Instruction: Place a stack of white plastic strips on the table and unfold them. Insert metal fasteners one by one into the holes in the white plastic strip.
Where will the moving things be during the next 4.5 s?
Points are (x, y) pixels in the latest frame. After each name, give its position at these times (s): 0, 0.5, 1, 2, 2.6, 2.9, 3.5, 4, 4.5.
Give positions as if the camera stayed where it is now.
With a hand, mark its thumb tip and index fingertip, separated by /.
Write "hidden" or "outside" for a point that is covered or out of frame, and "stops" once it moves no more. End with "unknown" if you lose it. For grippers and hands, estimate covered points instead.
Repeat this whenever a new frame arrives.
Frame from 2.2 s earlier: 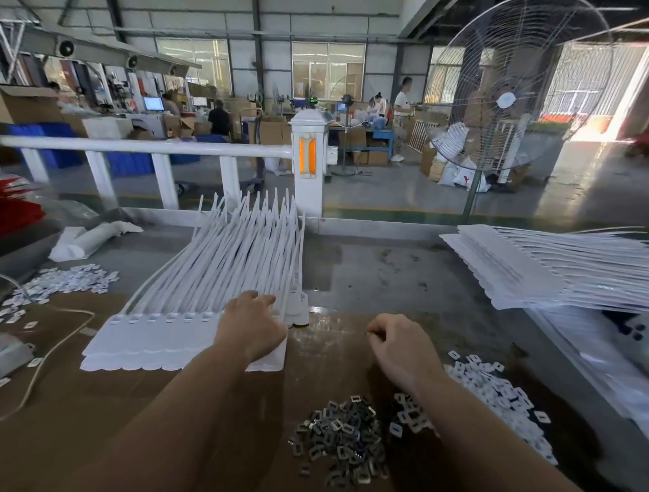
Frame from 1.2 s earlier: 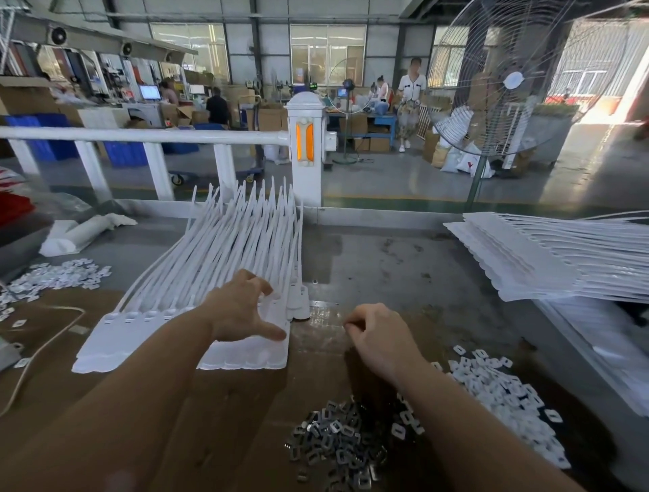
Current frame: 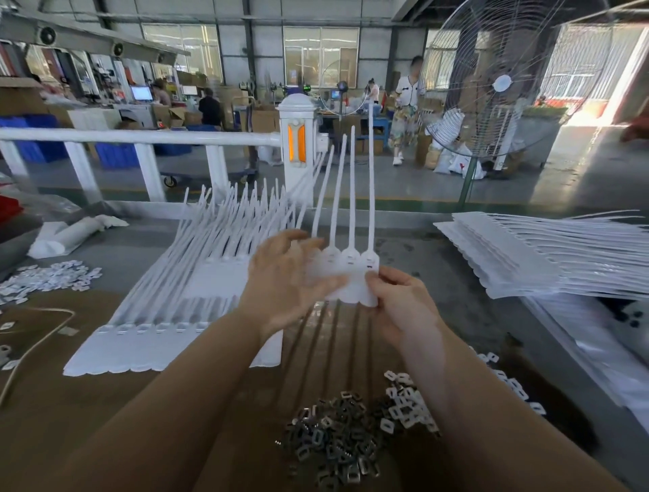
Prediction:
white plastic seal strip sheet: (304, 259) (358, 293) (366, 332) (366, 340) (364, 343) stops
small metal fastener: hidden hidden hidden hidden hidden hidden hidden (345, 389) (305, 338)
left hand: (344, 273)/(323, 236) (277, 294)/(271, 279) (289, 313)/(289, 300) (299, 337)/(299, 326) (329, 358)/(330, 358) (348, 393)/(349, 384) (332, 369)/(337, 371) (343, 387)/(353, 382) (301, 336)/(306, 335)
right hand: (363, 277)/(358, 272) (431, 311)/(425, 308) (451, 329)/(451, 337) (407, 336)/(399, 328) (399, 350)/(390, 346) (398, 356)/(391, 354) (401, 349)/(394, 348) (386, 344)/(388, 352) (384, 345)/(384, 348)

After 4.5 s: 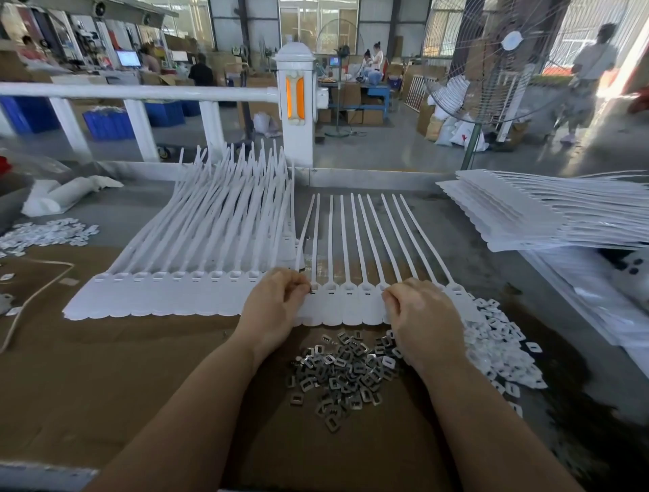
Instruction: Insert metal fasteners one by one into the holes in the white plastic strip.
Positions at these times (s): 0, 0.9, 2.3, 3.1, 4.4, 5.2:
white plastic seal strip sheet: (366, 283) (365, 282) (370, 285) (371, 285) (378, 292) (377, 293)
left hand: (304, 283)/(309, 283) (299, 278)/(301, 278) (295, 281)/(301, 279) (310, 288)/(304, 278) (315, 298)/(323, 278) (318, 294)/(322, 278)
right hand: (386, 291)/(386, 295) (391, 289)/(390, 299) (390, 291)/(391, 302) (386, 291)/(389, 301) (402, 292)/(404, 303) (387, 270)/(397, 286)

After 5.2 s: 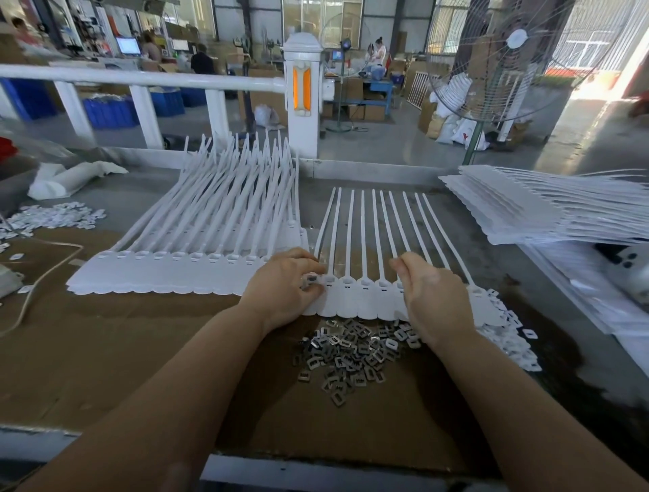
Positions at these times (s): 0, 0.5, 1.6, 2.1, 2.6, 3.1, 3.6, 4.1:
white plastic seal strip sheet: (382, 279) (382, 264) stops
small metal fastener: hidden hidden (356, 308) (347, 297) (345, 294) (348, 302) (330, 277) (331, 280)
left hand: (324, 280)/(327, 265) (420, 313)/(427, 294) (330, 278)/(335, 276) (343, 297)/(355, 290) (344, 295)/(354, 290) (347, 303)/(350, 301) (330, 268)/(328, 268) (336, 275)/(333, 274)
right hand: (392, 257)/(401, 274) (434, 229)/(402, 234) (355, 305)/(355, 306) (350, 296)/(346, 295) (363, 287)/(359, 289) (369, 284)/(364, 289) (363, 276)/(357, 280) (364, 276)/(358, 276)

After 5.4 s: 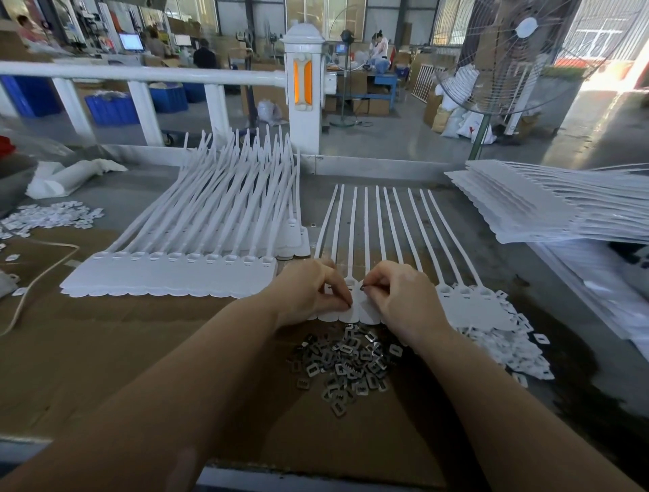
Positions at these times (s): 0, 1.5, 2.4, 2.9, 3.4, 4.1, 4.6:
small metal fastener: (349, 305) (343, 306) (342, 309) (331, 310) (334, 320) stops
left hand: (350, 307)/(353, 303) (344, 301)/(345, 298) (341, 308)/(347, 300) (327, 307)/(329, 304) (337, 319)/(340, 311) (332, 317)/(333, 314) (335, 317)/(340, 312)
right hand: (365, 281)/(362, 281) (381, 273)/(378, 272) (399, 281)/(397, 281) (395, 283)/(394, 283) (396, 284)/(394, 285) stops

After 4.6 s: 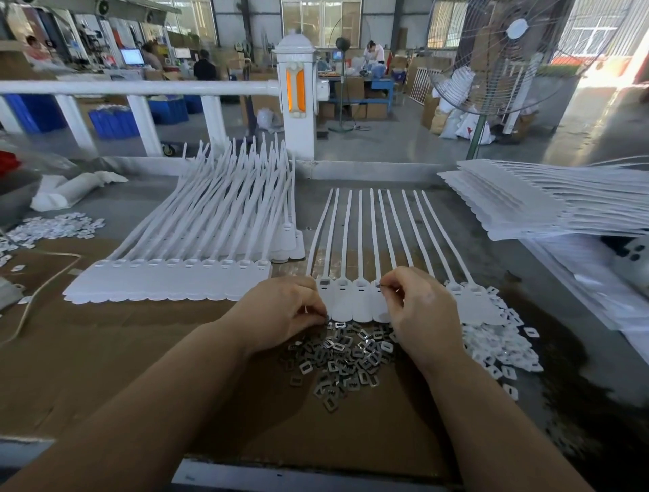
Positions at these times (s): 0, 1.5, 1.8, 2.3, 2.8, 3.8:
small metal fastener: (329, 321) (345, 280) stops
small metal fastener: hidden hidden hidden (380, 282) (362, 276) (364, 282)
left hand: (329, 316)/(333, 311) (344, 277)/(348, 275) (346, 265)/(351, 264) (379, 279)/(380, 278) (359, 281)/(362, 272) (364, 280)/(364, 278)

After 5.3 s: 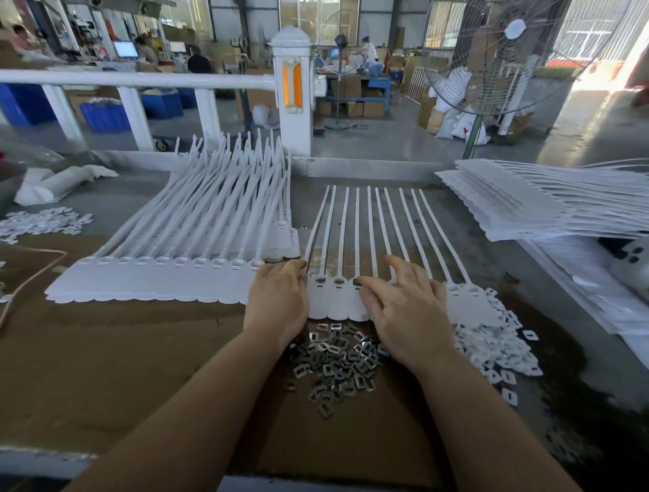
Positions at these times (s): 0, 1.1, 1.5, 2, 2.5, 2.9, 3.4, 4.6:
small metal fastener: hidden hidden hidden (347, 329) (354, 311) (382, 287) stops
right hand: (363, 286)/(359, 275) (382, 277)/(352, 274) (388, 257)/(384, 276) (342, 323)/(341, 320) (353, 300)/(350, 306) (383, 280)/(378, 284) (386, 271)/(379, 278) (388, 273)/(374, 274)

